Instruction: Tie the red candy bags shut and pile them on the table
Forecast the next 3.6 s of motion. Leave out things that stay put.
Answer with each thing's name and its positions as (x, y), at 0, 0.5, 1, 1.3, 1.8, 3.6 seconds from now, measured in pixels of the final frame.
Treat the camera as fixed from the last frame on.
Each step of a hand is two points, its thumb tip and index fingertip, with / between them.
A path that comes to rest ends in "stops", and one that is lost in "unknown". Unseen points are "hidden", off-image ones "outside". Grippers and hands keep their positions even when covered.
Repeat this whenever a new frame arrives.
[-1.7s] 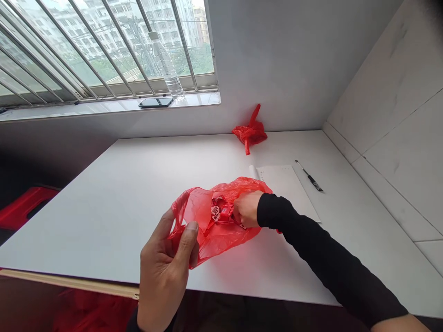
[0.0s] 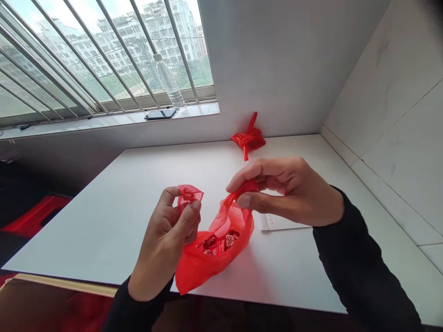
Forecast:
red plastic candy bag: (213, 247) (220, 246) (215, 245) (217, 245) (206, 242) (224, 249)
left hand: (201, 201)/(194, 202) (206, 207)/(206, 228) (195, 199)/(209, 198) (205, 213)/(210, 209) (202, 217)/(197, 221) (206, 245)/(209, 245)
right hand: (239, 205)/(229, 195) (211, 209)/(198, 191) (202, 220)/(209, 202) (210, 211)/(211, 207) (201, 217)/(194, 208) unknown

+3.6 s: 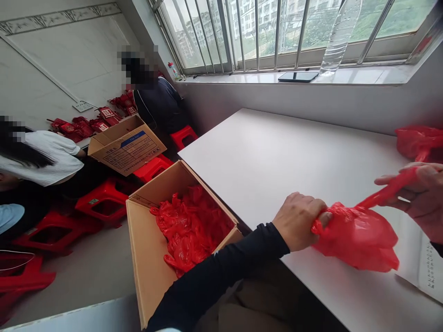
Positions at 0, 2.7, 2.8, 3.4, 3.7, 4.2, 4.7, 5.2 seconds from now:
red plastic candy bag: (419, 143) (421, 125) (403, 134) (304, 179) (314, 177) (313, 173) (309, 164) (311, 166)

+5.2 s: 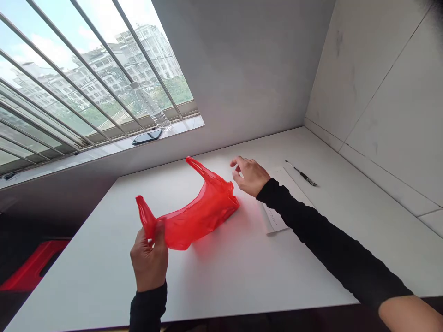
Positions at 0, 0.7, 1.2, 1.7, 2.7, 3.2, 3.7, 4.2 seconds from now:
red plastic candy bag: (198, 214) (191, 227) (203, 227) (201, 240) (204, 236) (207, 233) (210, 229) (207, 228)
left hand: (166, 221)/(166, 224) (170, 230)/(169, 232) (189, 239)/(182, 233) (176, 233)/(180, 226) (177, 230)/(185, 223) (183, 234)/(188, 224) (184, 233)/(192, 223) (185, 237)/(184, 228)
right hand: (233, 173)/(229, 171) (208, 224)/(214, 225) (226, 213)/(219, 200) unknown

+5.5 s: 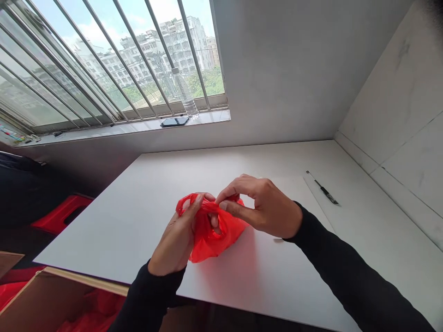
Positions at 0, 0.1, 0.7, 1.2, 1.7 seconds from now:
red plastic candy bag: (215, 232) (214, 233) (222, 235) (221, 229) (229, 252)
left hand: (204, 196)/(213, 207) (203, 196)/(211, 200) (201, 225)/(219, 211) (190, 250)/(194, 225) (213, 255)/(208, 228)
right hand: (224, 205)/(219, 209) (221, 213)/(218, 215) (215, 211)/(205, 213) (238, 197)/(239, 200) (222, 249)/(212, 227)

